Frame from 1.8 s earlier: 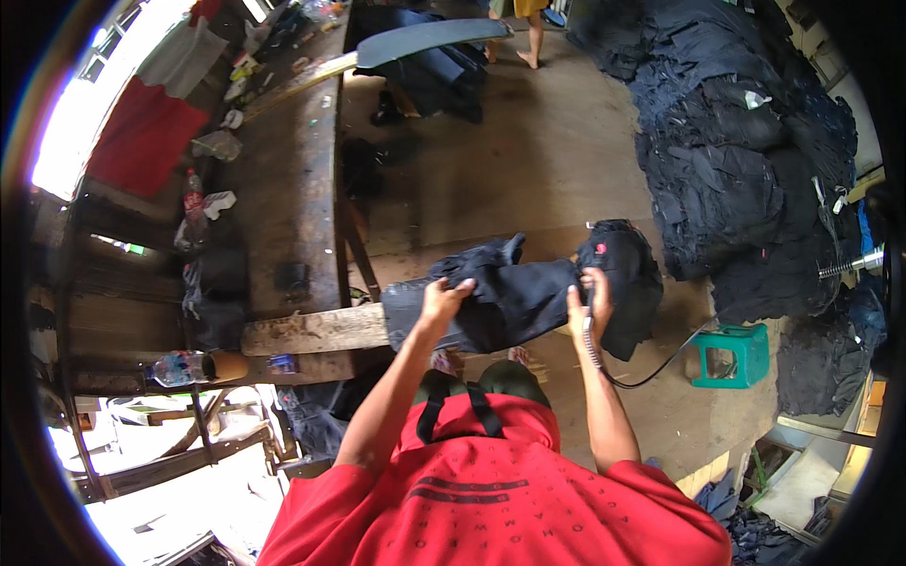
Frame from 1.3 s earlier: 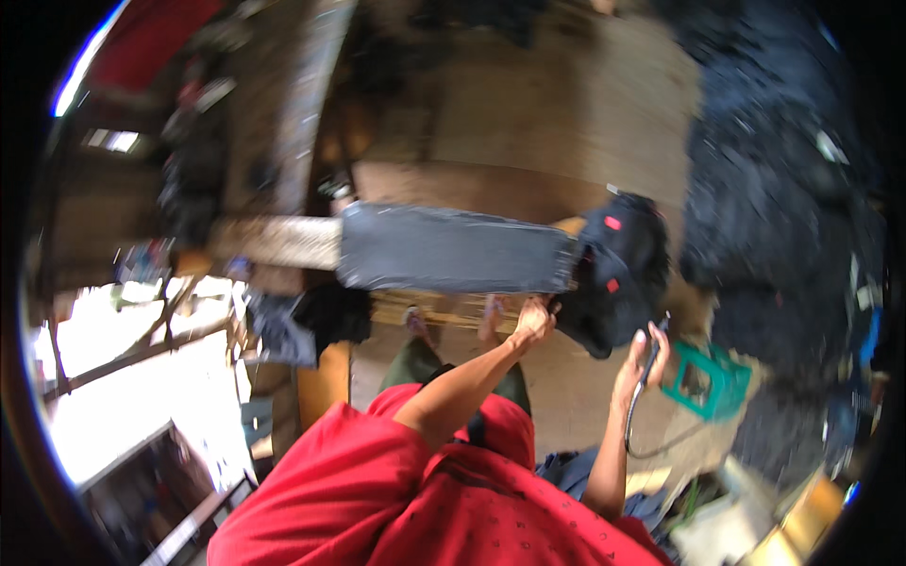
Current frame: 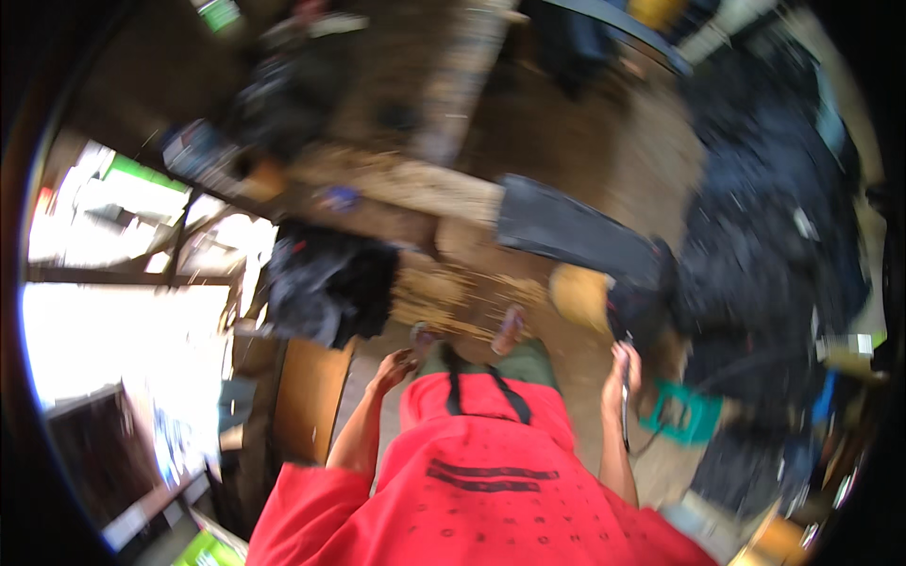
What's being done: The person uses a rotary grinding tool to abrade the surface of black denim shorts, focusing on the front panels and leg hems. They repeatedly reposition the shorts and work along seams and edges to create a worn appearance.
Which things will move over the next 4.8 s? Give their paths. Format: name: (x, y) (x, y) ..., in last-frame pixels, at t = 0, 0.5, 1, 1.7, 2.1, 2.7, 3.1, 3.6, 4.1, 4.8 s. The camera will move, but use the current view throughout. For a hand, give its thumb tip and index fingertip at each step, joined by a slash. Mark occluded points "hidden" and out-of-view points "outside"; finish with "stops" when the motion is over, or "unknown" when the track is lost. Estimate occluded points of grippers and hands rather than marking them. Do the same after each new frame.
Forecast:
rotary grinding tool with flexible shaft: (626, 371) (639, 312) (683, 310) (617, 266) (643, 281) (662, 254) (606, 222) (621, 227) (582, 232) (579, 233)
black denim shorts with red tag: (640, 300) (629, 297) (624, 303) (620, 262) (619, 274) (620, 264) (529, 231) (538, 257) (556, 250) (559, 253)
left hand: (417, 363)/(411, 350) (486, 341)/(481, 325) (670, 271)/(680, 246) (536, 197)/(558, 196) (599, 267)/(593, 237) (612, 267)/(606, 237) (505, 220)/(497, 196) (550, 234)/(541, 197) (553, 233)/(529, 195) (549, 232)/(527, 193)
right hand: (624, 353)/(623, 346) (631, 285)/(653, 285) (667, 304)/(685, 296) (601, 258)/(621, 249) (639, 261)/(648, 260) (645, 244)/(655, 231) (587, 225)/(596, 205) (612, 209)/(602, 204) (572, 230)/(567, 215) (571, 234)/(567, 217)

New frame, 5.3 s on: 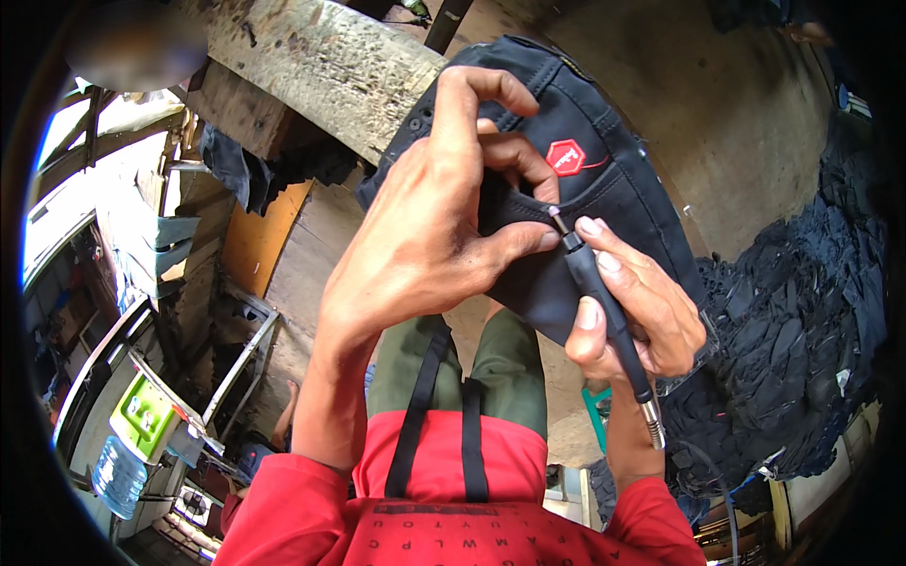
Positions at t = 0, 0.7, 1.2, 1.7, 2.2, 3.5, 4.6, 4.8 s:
rotary grinding tool with flexible shaft: (603, 304) (609, 304) (614, 301) (615, 298) (623, 296) (640, 284) (679, 278) (650, 227)
black denim shorts with red tag: (580, 212) (587, 212) (590, 214) (591, 212) (586, 212) (580, 218) (577, 233) (511, 200)
left hand: (545, 237)/(519, 109) (547, 236)/(517, 104) (550, 235)/(519, 98) (539, 228)/(514, 102) (530, 225)/(514, 103) (531, 231)/(526, 121) (479, 198)/(425, 147) (410, 116)/(423, 109)
right hand: (591, 289)/(605, 247) (596, 293)/(616, 250) (600, 292)/(620, 252) (603, 293)/(625, 251) (611, 289)/(632, 248) (626, 270)/(650, 235) (658, 247)/(688, 232) (625, 184)/(660, 179)

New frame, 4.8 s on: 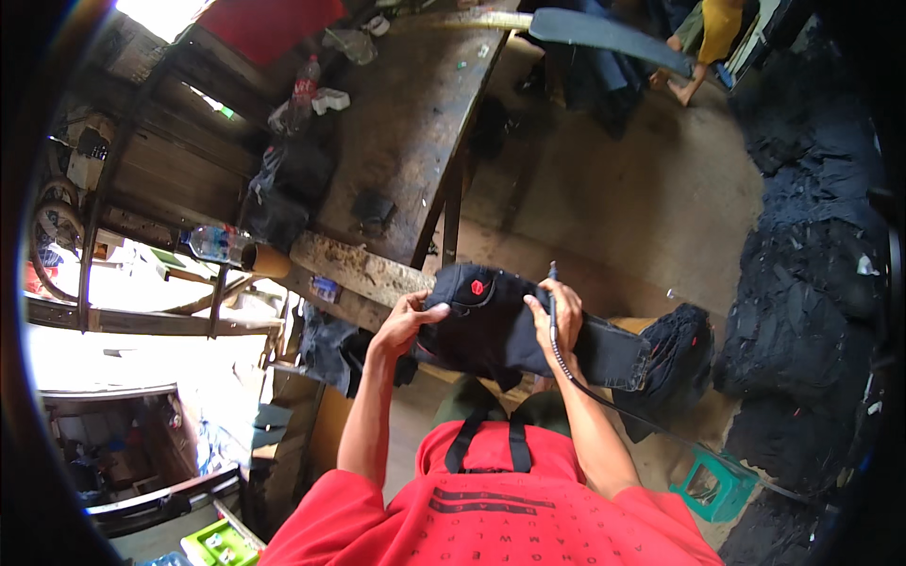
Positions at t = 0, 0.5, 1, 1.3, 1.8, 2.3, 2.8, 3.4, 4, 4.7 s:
rotary grinding tool with flexible shaft: (552, 308) (555, 305) (539, 299) (529, 287) (507, 270) (504, 276) (495, 301) (490, 302) (494, 302) (501, 305)
black denim shorts with red tag: (488, 323) (490, 320) (466, 309) (468, 315) (464, 312) (469, 316) (457, 311) (461, 309) (469, 314) hidden
left hand: (446, 303)/(450, 302) (493, 298)/(503, 297) (481, 284)/(499, 271) (464, 283)/(478, 275) (442, 312)/(430, 267) (488, 331)/(469, 295) (466, 313)/(454, 278) (468, 317)/(461, 273) (467, 314)/(464, 275) unknown
right hand: (531, 298)/(545, 288) (533, 289)/(547, 288) (511, 282)/(530, 275) (505, 270)/(516, 266) (471, 266)/(489, 255) (476, 276)/(484, 260) (488, 298)/(477, 283) (491, 298)/(475, 285) (493, 300)/(480, 286) (501, 305)/(490, 292)

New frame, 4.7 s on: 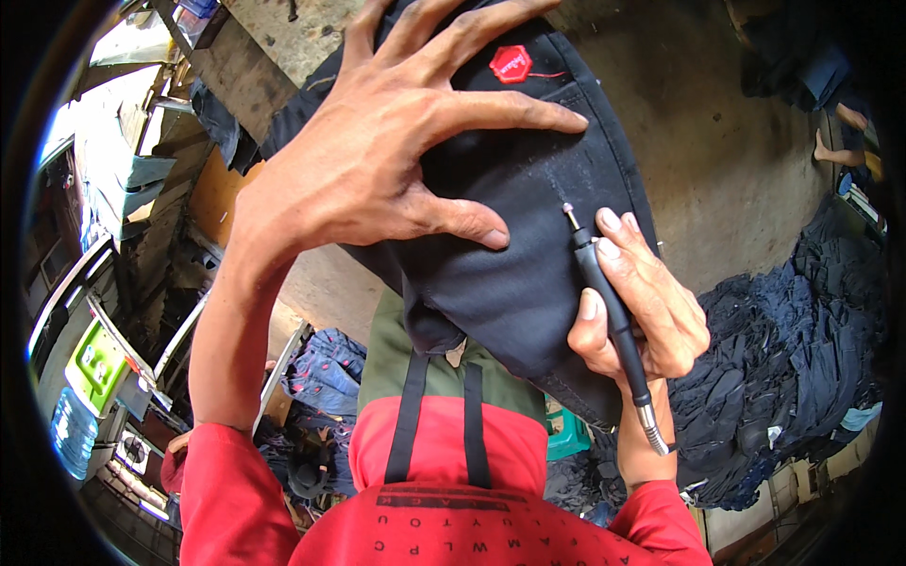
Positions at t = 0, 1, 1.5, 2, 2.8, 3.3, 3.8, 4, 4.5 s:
rotary grinding tool with flexible shaft: (606, 297) (617, 279) (616, 260) (621, 275) (625, 297) (618, 295) (601, 306) (598, 289) (599, 296)
right hand: (600, 283)/(605, 240) (616, 262)/(619, 206) (616, 246)/(619, 185) (620, 261)/(628, 203) (622, 288)/(628, 237) (615, 285)/(623, 234) (594, 285)/(602, 247) (589, 270)/(589, 233) (589, 277)/(592, 241)

